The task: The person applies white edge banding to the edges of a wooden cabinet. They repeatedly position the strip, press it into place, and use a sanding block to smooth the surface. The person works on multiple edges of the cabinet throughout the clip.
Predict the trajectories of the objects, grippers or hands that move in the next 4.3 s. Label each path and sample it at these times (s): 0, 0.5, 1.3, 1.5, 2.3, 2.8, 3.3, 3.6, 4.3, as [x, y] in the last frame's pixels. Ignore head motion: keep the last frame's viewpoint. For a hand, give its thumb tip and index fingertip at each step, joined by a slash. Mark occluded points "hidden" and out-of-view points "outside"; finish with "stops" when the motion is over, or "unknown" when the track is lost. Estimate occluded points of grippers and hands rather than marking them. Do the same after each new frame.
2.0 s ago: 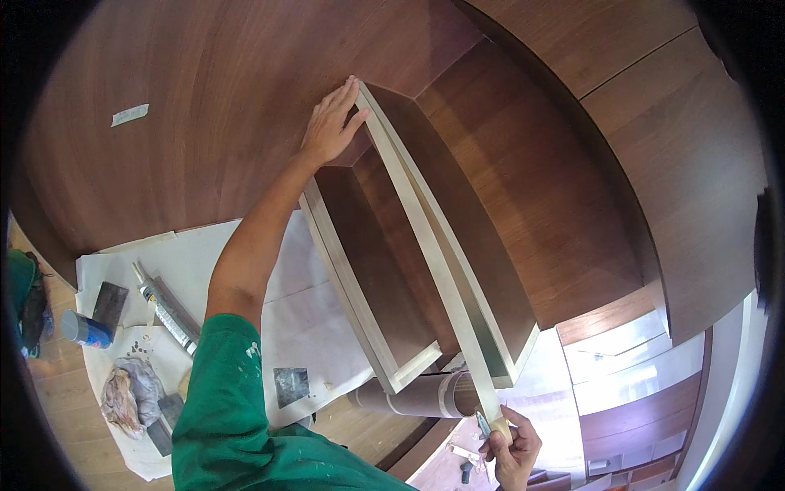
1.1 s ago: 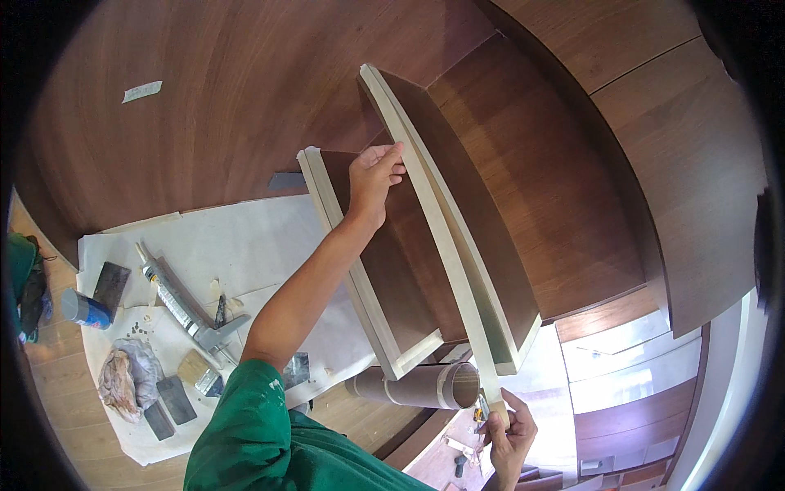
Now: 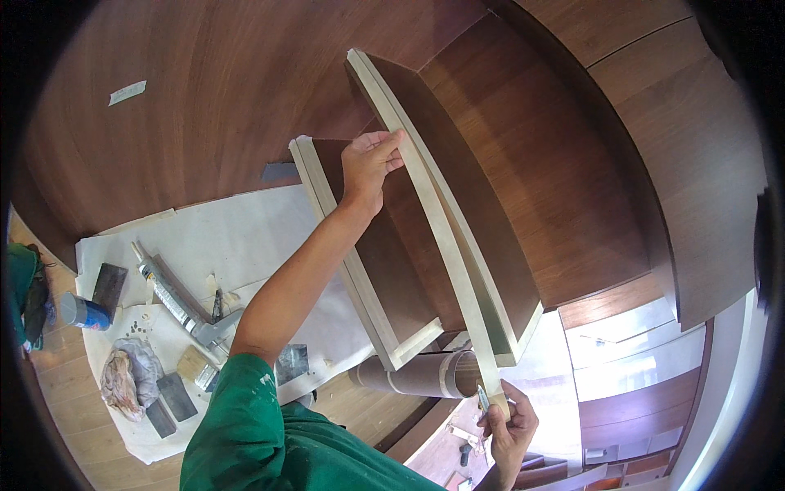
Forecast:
left hand: [399, 132]/[395, 136] [400, 130]/[395, 136] [402, 132]/[396, 136] [401, 131]/[396, 136] [401, 132]/[395, 136] [403, 130]/[396, 135] [401, 131]/[394, 135] [402, 129]/[394, 136] [433, 207]/[432, 218]

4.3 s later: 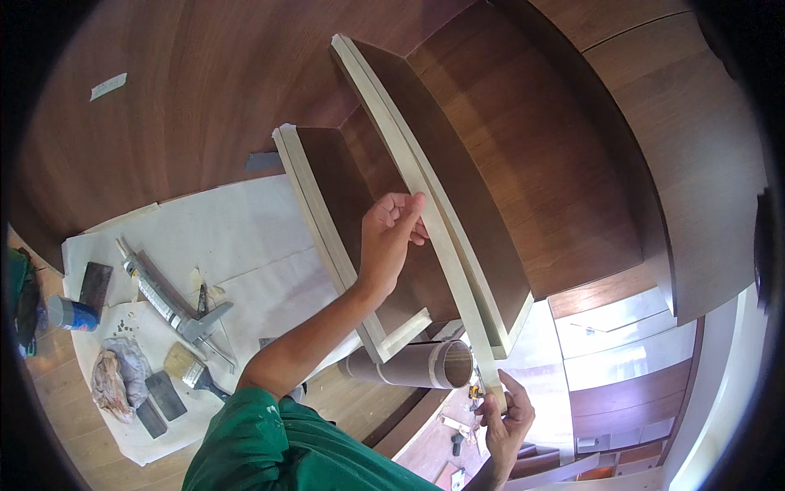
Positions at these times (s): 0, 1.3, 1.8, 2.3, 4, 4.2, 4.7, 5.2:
left hand: [419, 194]/[419, 207] [431, 204]/[426, 219] [432, 205]/[427, 219] unknown

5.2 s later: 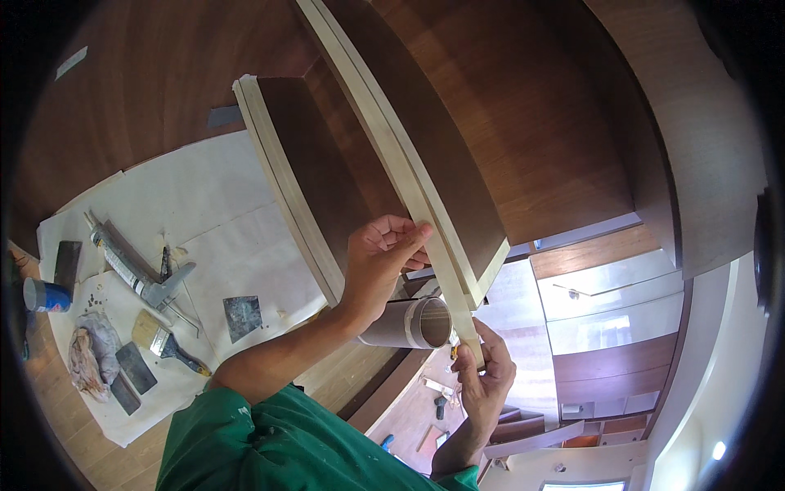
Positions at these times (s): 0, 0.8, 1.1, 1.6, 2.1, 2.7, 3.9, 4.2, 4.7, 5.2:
roll of masking tape: [471, 350] [470, 351] [470, 352] [470, 358] [471, 359] [472, 359] [470, 353] [470, 342] [475, 335] [478, 335]
left hand: [427, 227]/[426, 234] [428, 226]/[422, 234] [426, 226]/[422, 233] [421, 227]/[420, 233] [424, 227]/[423, 233] [427, 229]/[425, 233] [424, 226]/[412, 232] [411, 244]/[386, 201] [427, 287]/[432, 214] [440, 274]/[437, 219]

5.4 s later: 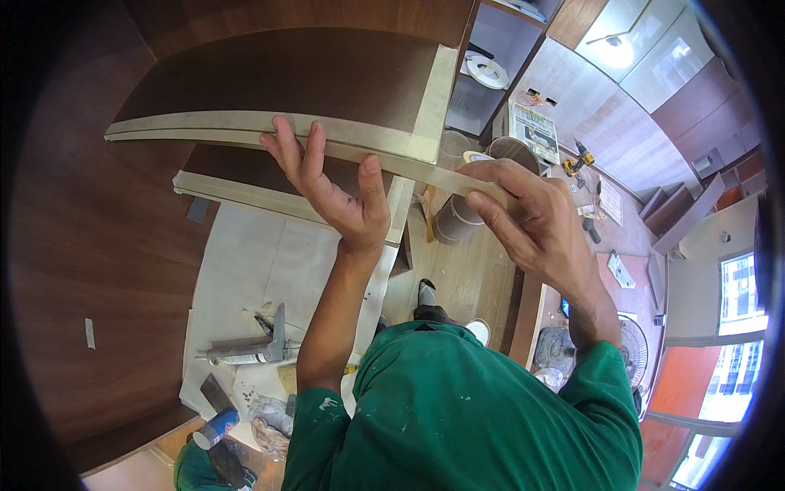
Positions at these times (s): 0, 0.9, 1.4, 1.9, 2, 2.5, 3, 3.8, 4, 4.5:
roll of masking tape: [487, 182] [487, 181] [487, 181] [487, 179] [488, 177] [481, 173] [505, 176] [460, 167] [457, 169] [444, 165]
dark metal scraper blade: [347, 304] [347, 304] [347, 304] [347, 304] [347, 304] [347, 304] [347, 304] [355, 312] [347, 318] [337, 287]
left hand: [379, 161]/[317, 123] [379, 162]/[316, 123] [378, 159]/[316, 123] [379, 163]/[315, 123] [398, 172]/[332, 125] [371, 187]/[278, 133] [273, 224]/[244, 220] [363, 310]/[335, 275] [350, 314]/[335, 292] [342, 306]/[327, 274]
right hand: [473, 199]/[471, 176] [474, 200]/[472, 176] [472, 199]/[471, 176] [474, 197]/[470, 174] [476, 196]/[472, 173] [475, 193]/[467, 169] [492, 173]/[489, 160] [473, 172]/[449, 150] [470, 179]/[446, 157] [424, 175]/[434, 151]

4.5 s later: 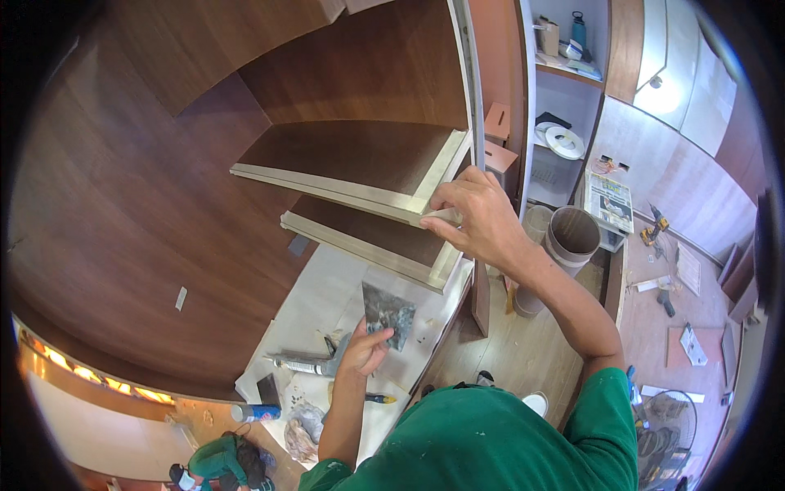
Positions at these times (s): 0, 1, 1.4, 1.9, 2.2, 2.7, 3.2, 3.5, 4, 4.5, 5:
roll of masking tape: [446, 218] [453, 233] [452, 238] [456, 235] [456, 237] [455, 237] [449, 241] [432, 301] [409, 371] [459, 368] [450, 362]
dark metal scraper blade: [388, 314] [396, 214] [397, 213] [397, 212] [397, 212] [397, 211] [396, 210] [396, 210] [387, 237] [399, 348] [394, 347]
left hand: [387, 329]/[383, 304] [397, 208]/[385, 193] [408, 209]/[389, 196] [409, 208]/[389, 197] [411, 208]/[390, 197] [414, 209]/[391, 196] [413, 208]/[391, 195] [415, 208]/[391, 196] [399, 240]/[380, 223] [399, 345]/[388, 331] [431, 334]/[440, 323]
right hand: [431, 225]/[441, 209] [429, 226]/[446, 211] [434, 224]/[443, 213] [439, 225]/[444, 217] [438, 223]/[443, 219] [438, 222]/[441, 221] [435, 222]/[438, 223] [434, 229]/[432, 230] [420, 369]/[419, 351] [463, 366]/[463, 344] [456, 362]/[452, 338]

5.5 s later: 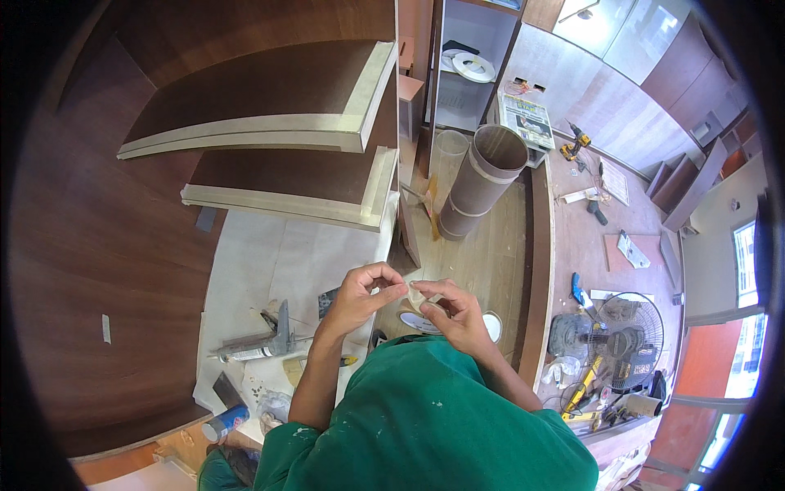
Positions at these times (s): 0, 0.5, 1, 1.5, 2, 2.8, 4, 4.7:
roll of masking tape: [420, 315] [418, 293] [459, 259] [461, 187] [340, 192] [358, 159] [389, 172] [402, 171]
left hand: [404, 290]/[402, 286] [396, 261]/[391, 260] [220, 236]/[220, 236] [140, 171]/[142, 170] [134, 157]/[137, 155] [137, 151]/[140, 152] [129, 151]/[131, 153] [130, 151]/[134, 153]
right hand: [423, 309]/[414, 283] [418, 296]/[418, 251] [460, 284]/[447, 244] [465, 230]/[448, 185] [367, 238]/[317, 210] [378, 200]/[348, 176] [399, 198]/[379, 165] [410, 191]/[387, 158]

